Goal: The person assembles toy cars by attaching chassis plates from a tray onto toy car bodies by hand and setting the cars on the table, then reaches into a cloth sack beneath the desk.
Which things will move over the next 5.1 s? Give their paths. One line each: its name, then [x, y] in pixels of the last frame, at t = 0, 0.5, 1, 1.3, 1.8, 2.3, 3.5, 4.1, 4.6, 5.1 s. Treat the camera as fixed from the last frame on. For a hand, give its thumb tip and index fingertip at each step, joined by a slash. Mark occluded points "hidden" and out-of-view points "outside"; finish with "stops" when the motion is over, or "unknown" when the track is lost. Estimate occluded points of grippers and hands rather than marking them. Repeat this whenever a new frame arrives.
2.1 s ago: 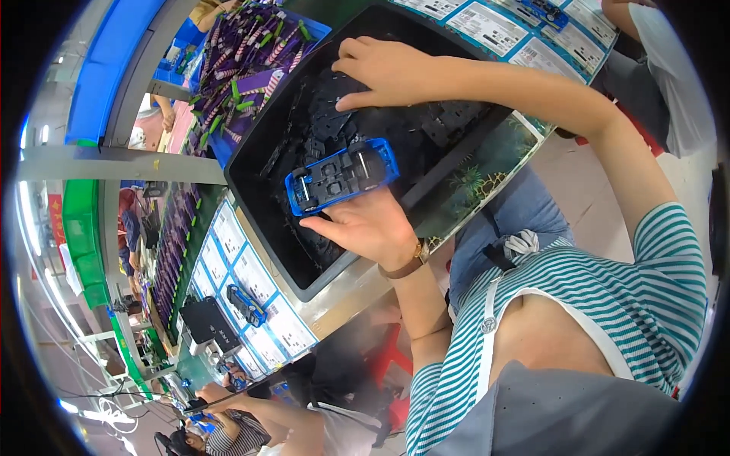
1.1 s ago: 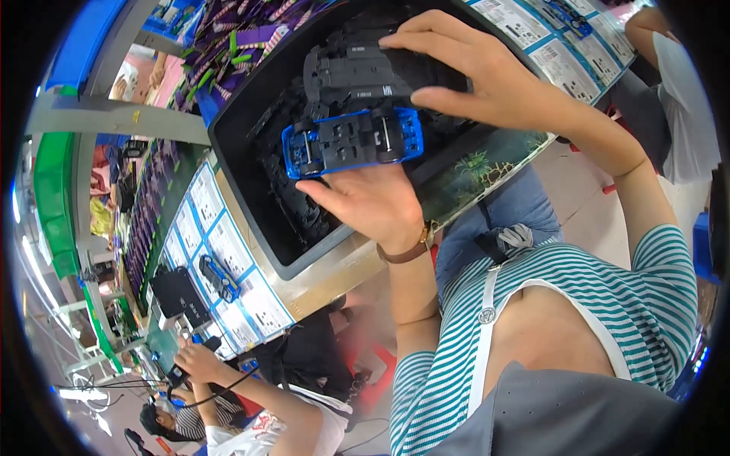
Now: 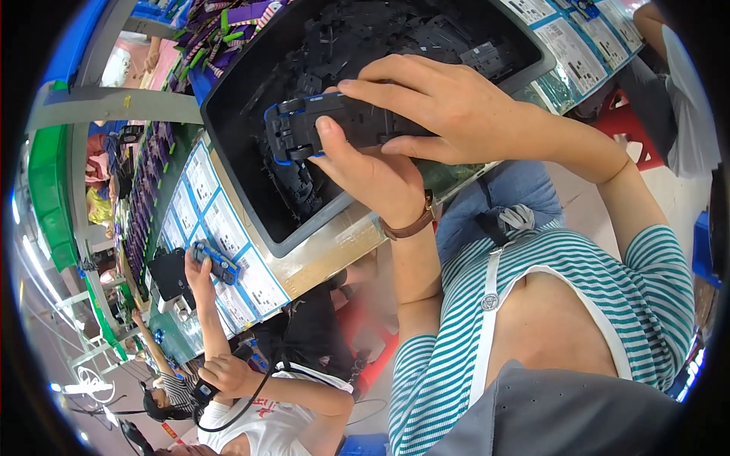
blue toy car body: [336, 128] [344, 125] [341, 128] [367, 114] [340, 128] [210, 278] [220, 266] stops
black chassis plate: [342, 125] [348, 127] [345, 129] [368, 122] [339, 137] hidden hidden hidden hidden hidden
blue toy car body: [582, 6] [582, 6] [582, 6] [582, 6] [582, 6] hidden [361, 81] [340, 110] [348, 112] [351, 113]
left hand: [325, 125]/[319, 99] [320, 133]/[328, 93] [316, 136]/[329, 90] [285, 142]/[289, 106] [287, 158]/[288, 136] [202, 264]/[206, 268] [303, 120]/[334, 54] [282, 153]/[298, 94] [287, 150]/[308, 90] [292, 146]/[314, 89]
right hand: [396, 143]/[352, 92] [406, 125]/[387, 92] [404, 125]/[386, 93] [437, 119]/[412, 81] [441, 116]/[412, 64] [589, 42]/[582, 25] [448, 85]/[452, 56] [433, 16]/[434, 9] outside [426, 12]/[401, 11]

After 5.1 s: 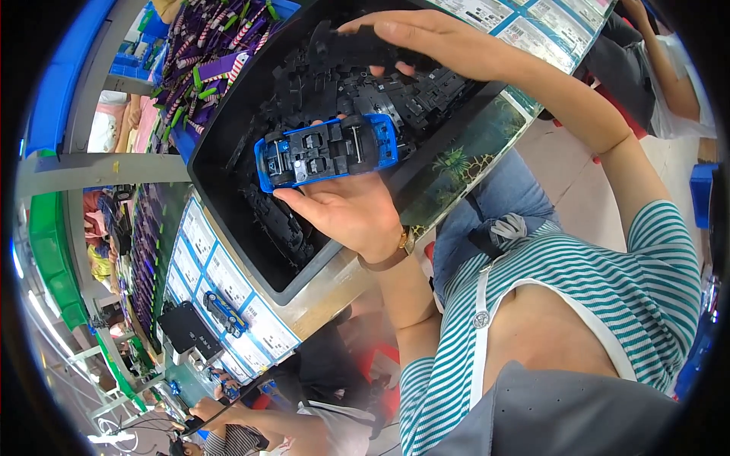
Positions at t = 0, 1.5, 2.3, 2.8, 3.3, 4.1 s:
blue toy car body: [326, 152] [302, 173] [315, 171] [345, 157] [374, 143] [417, 153]
black chassis plate: [363, 48] [312, 156] [320, 167] [326, 171] [335, 162] [347, 179]
left hand: [273, 193]/[286, 135] [272, 210]/[290, 141] [291, 177]/[293, 140] [295, 184]/[300, 135] [306, 178]/[308, 127] [319, 193]/[306, 133]
right hand: [375, 41]/[354, 45] [334, 172]/[317, 122] [370, 148]/[348, 96] [380, 149]/[355, 129] [394, 128]/[368, 120] [414, 143]/[383, 128]

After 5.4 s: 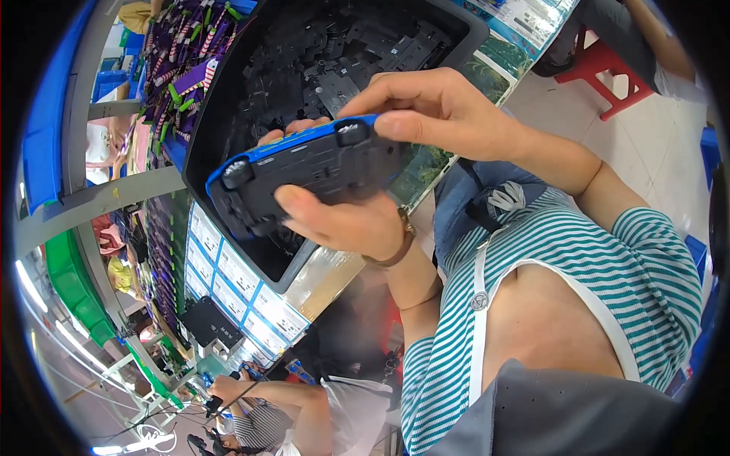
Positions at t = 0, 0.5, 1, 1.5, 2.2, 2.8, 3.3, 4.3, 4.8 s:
blue toy car body: [308, 169] [312, 171] [319, 150] [325, 148] [320, 155] [269, 188] [240, 293] [241, 311] [241, 311]
black chassis plate: [310, 179] [314, 181] [321, 154] [325, 155] [321, 167] [270, 190] hidden hidden hidden
blue toy car body: outside outside outside outside outside outside outside [354, 64] [316, 130]
left hand: [273, 199]/[269, 136] [284, 203]/[274, 140] [282, 170]/[284, 122] [274, 181]/[276, 135] [246, 201]/[254, 155] [251, 207]/[248, 187] [233, 296]/[230, 298] [275, 145]/[314, 74] [237, 308]/[228, 294]
right hand: [376, 130]/[347, 117] [377, 142]/[343, 123] [375, 155]/[346, 109] [382, 154]/[350, 107] [373, 163]/[343, 118] [405, 42]/[375, 39] outside [400, 93]/[360, 14] [389, 29]/[392, 17]

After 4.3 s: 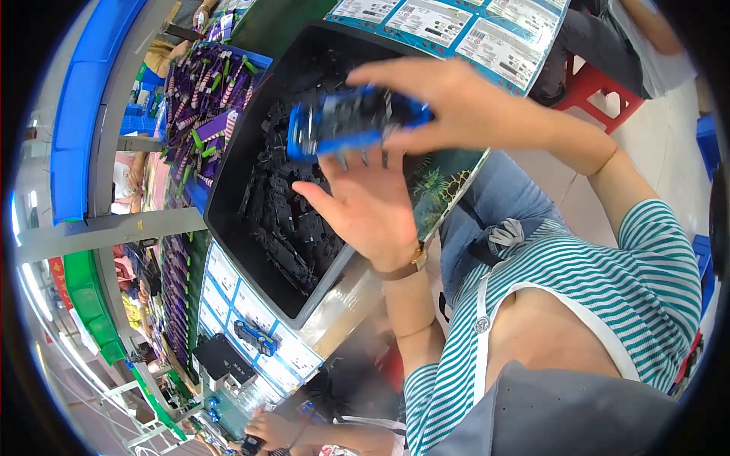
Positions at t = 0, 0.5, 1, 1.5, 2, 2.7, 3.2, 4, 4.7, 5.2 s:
blue toy car body: [357, 120] [328, 178] [326, 181] [325, 183] [324, 188] [326, 184] [321, 193] [313, 197] [311, 205] [315, 197]
black chassis plate: hidden hidden [322, 81] [330, 81] [337, 99] [315, 110] [320, 189] [312, 199] [312, 212] [313, 206]
left hand: [293, 189]/[325, 128] [250, 344]/[241, 330] [281, 221]/[291, 171] [281, 222]/[287, 175] [280, 229]/[289, 176] [280, 229]/[291, 174] [281, 237]/[284, 183] [299, 208]/[304, 172] [283, 236]/[284, 187] [305, 220]/[282, 200]
right hand: [395, 143]/[360, 77] [388, 83]/[390, 72] [337, 73]/[312, 64] [331, 60]/[338, 60] [350, 102]/[317, 89] [341, 89]/[327, 87] [339, 201]/[315, 158] [337, 211]/[299, 178] [357, 203]/[340, 180] [372, 177]/[338, 152]

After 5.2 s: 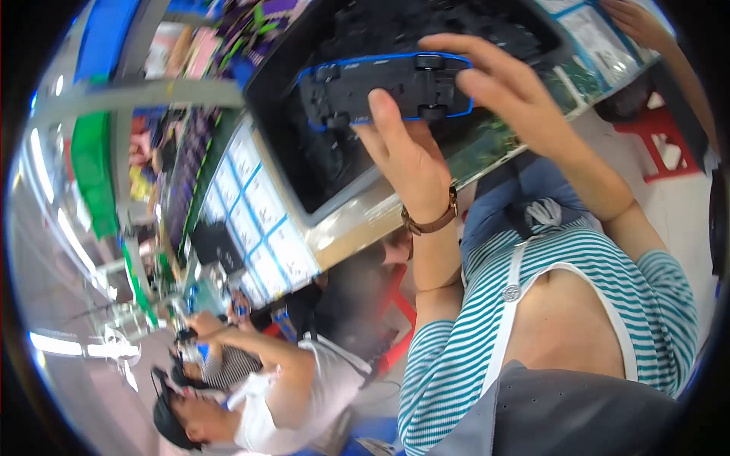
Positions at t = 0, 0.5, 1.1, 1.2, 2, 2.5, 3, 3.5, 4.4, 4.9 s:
blue toy car body: [386, 88] [255, 227] [258, 228] [258, 228] [264, 231] stops
blue toy car body: hidden outside outside outside [382, 69] [390, 76] [400, 80] [411, 75] [395, 79] [397, 78]
black chassis plate: hidden hidden hidden hidden hidden [488, 15] [419, 31] [415, 60] [397, 75] [400, 75]
left hand: [374, 101]/[351, 76] [244, 226]/[250, 229] [232, 208]/[224, 188] [262, 195]/[252, 159] [327, 102]/[353, 45] [327, 113]/[349, 57] [323, 113]/[357, 49] [326, 109]/[368, 43] [372, 77]/[378, 51] [373, 76]/[377, 56]
right hand: [470, 81]/[435, 45] [658, 59]/[651, 32] outside outside [517, 49]/[511, 7] [514, 39]/outside [456, 59]/[422, 1] [446, 79]/[413, 25] [429, 87]/[403, 34] [449, 103]/[434, 46]

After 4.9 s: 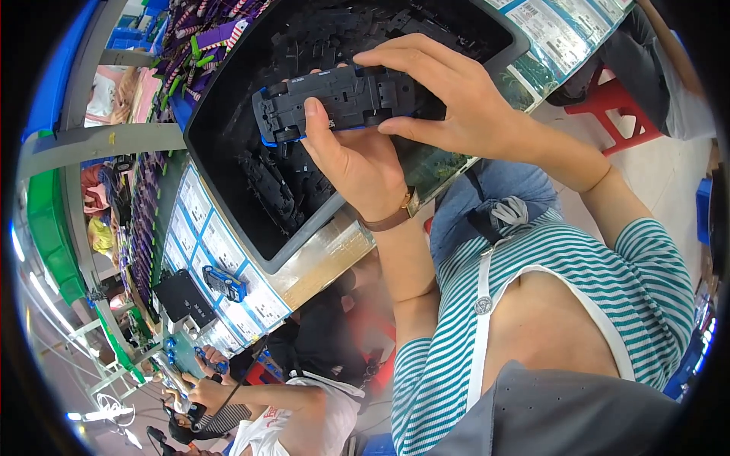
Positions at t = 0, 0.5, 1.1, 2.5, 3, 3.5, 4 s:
blue toy car body: [331, 105] [333, 106] [334, 112] [343, 116] [363, 115] [378, 96] [371, 122]
black chassis plate: [333, 101] [335, 105] [334, 122] [343, 121] [364, 122] [378, 102] [372, 130]
left hand: [304, 108]/[307, 84] [316, 104]/[302, 83] [295, 130]/[296, 84] [321, 125]/[319, 76] [279, 129]/[291, 82] [292, 146]/[310, 144] [277, 199]/[289, 139]
right hand: [390, 124]/[367, 64] [392, 121]/[370, 59] [403, 133]/[375, 82] [416, 92]/[386, 80] [421, 117]/[400, 80] [439, 106]/[423, 62] [432, 132]/[413, 86]

